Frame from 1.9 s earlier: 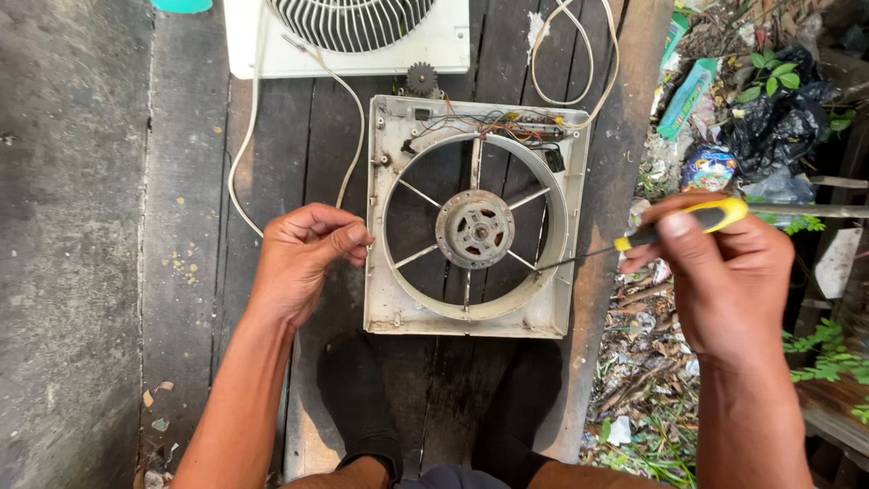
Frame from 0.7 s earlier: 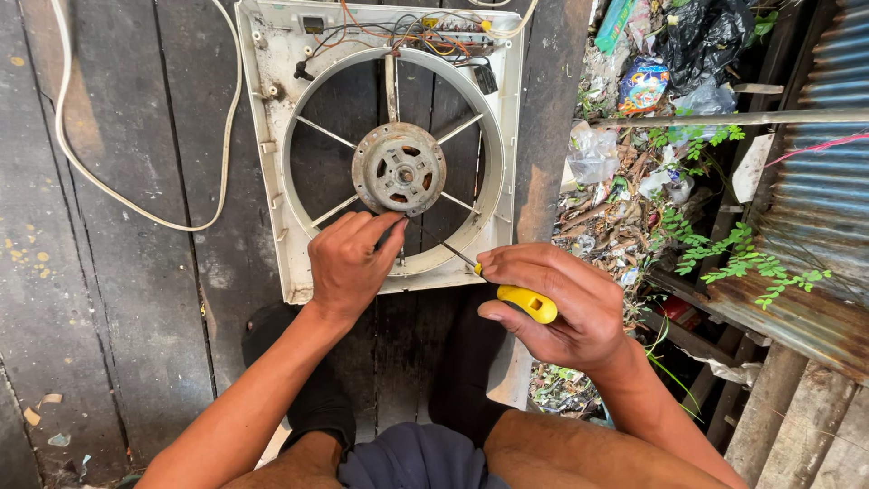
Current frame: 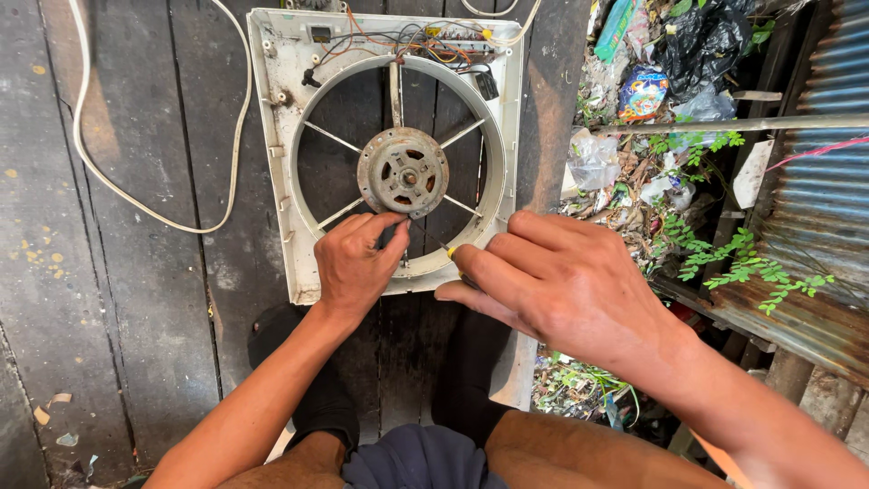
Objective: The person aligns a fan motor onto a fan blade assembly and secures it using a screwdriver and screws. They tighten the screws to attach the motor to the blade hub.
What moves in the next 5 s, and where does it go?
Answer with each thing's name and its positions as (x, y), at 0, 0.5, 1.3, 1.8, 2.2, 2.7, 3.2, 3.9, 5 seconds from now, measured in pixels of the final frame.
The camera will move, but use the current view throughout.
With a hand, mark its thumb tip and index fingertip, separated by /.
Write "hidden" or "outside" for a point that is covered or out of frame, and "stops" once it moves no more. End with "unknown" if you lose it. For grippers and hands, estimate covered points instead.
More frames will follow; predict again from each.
yellow and black screwdriver: (452, 253) (456, 243) (434, 254) (441, 254) (437, 255) (441, 254) (440, 248) hidden hidden
right hand: (454, 297)/(473, 264) (465, 284)/(487, 255) (491, 323)/(461, 278) (456, 296)/(472, 238) (457, 307)/(485, 272) (486, 309)/(435, 244) (443, 281)/(478, 235) (453, 289)/(439, 238) (460, 292)/(500, 271)

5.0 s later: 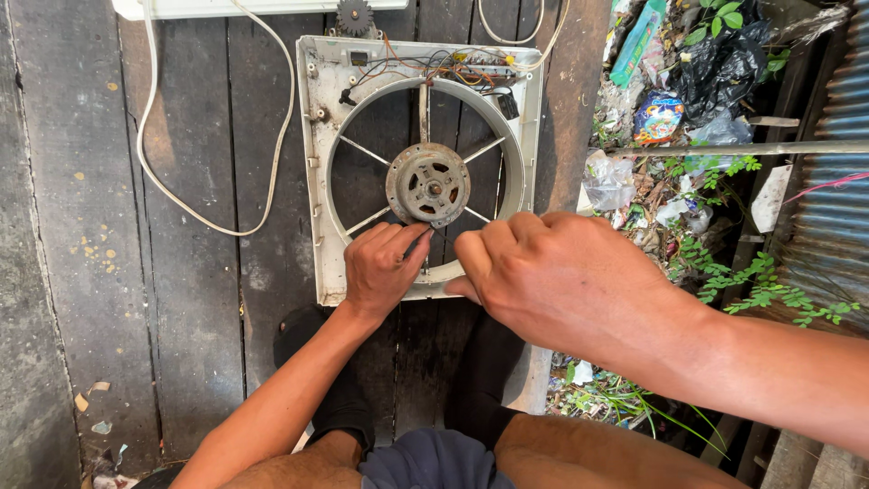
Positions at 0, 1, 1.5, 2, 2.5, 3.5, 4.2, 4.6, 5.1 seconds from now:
right hand: (481, 285)/(518, 266) (501, 284)/(487, 272) (471, 297)/(488, 258) (451, 297)/(506, 275) (481, 290)/(489, 275) (504, 286)/(487, 257) (509, 291)/(492, 271) (468, 279)/(499, 259) (461, 291)/(496, 272)

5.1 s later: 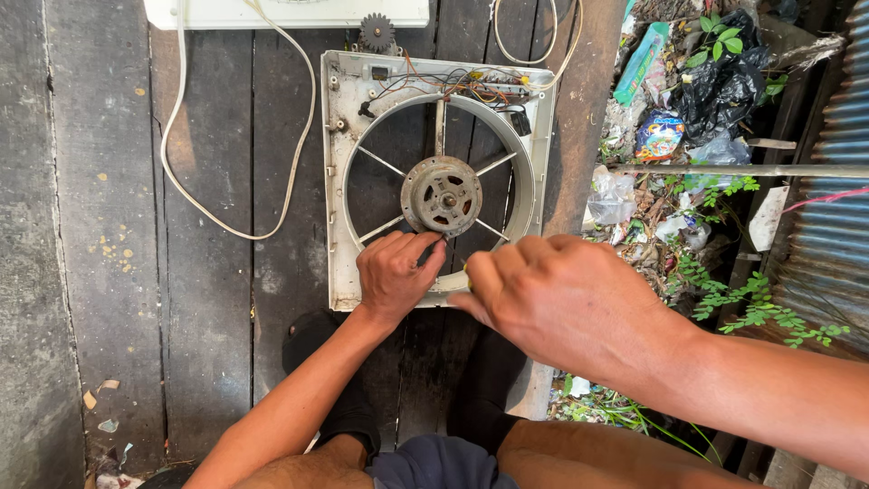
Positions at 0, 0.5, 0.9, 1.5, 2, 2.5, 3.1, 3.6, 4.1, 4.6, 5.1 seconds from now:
yellow and black screwdriver: (466, 269) hidden hidden hidden (469, 270) (467, 273) (473, 269) (466, 268) (483, 259) (500, 250) (481, 211)
left hand: (443, 243)/(436, 239) (442, 244)/(436, 241) (445, 246)/(436, 241) (446, 247)/(439, 242) (444, 248)/(438, 244) (442, 246)/(438, 244) (443, 246)/(436, 244) (441, 246)/(437, 243) (439, 246)/(433, 245) (436, 255)/(432, 244) (353, 212)/(364, 200)
right hand: (479, 302)/(514, 284) (512, 306)/(502, 289) (517, 288)/(506, 269) (480, 302)/(509, 268) (524, 322)/(507, 301) (497, 324)/(496, 290) (519, 308)/(520, 299) (511, 306)/(503, 287) (515, 309)/(502, 292) (509, 275)/(547, 262) (539, 221)/(492, 208)

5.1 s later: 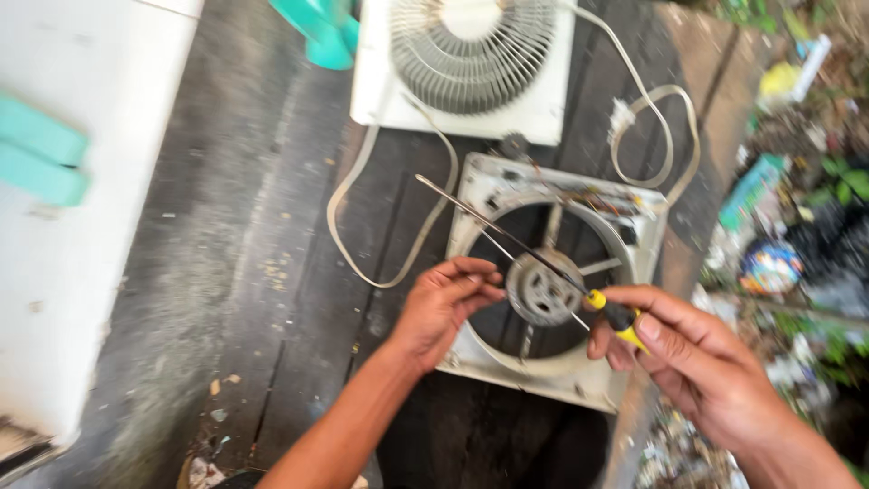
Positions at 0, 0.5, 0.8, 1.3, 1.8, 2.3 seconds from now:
yellow and black screwdriver: (595, 299) (453, 176) outside outside outside (490, 188)
small metal screw: hidden hidden hidden (273, 151) (182, 125) (410, 225)
left hand: (477, 275)/(488, 268) (351, 208)/(361, 202) (312, 184)/(317, 173) (268, 166)/(271, 153) (186, 142)/(178, 123) (394, 236)/(400, 224)
right hand: (651, 319)/(604, 299) (413, 197)/(462, 229) outside outside outside (431, 231)/(430, 222)

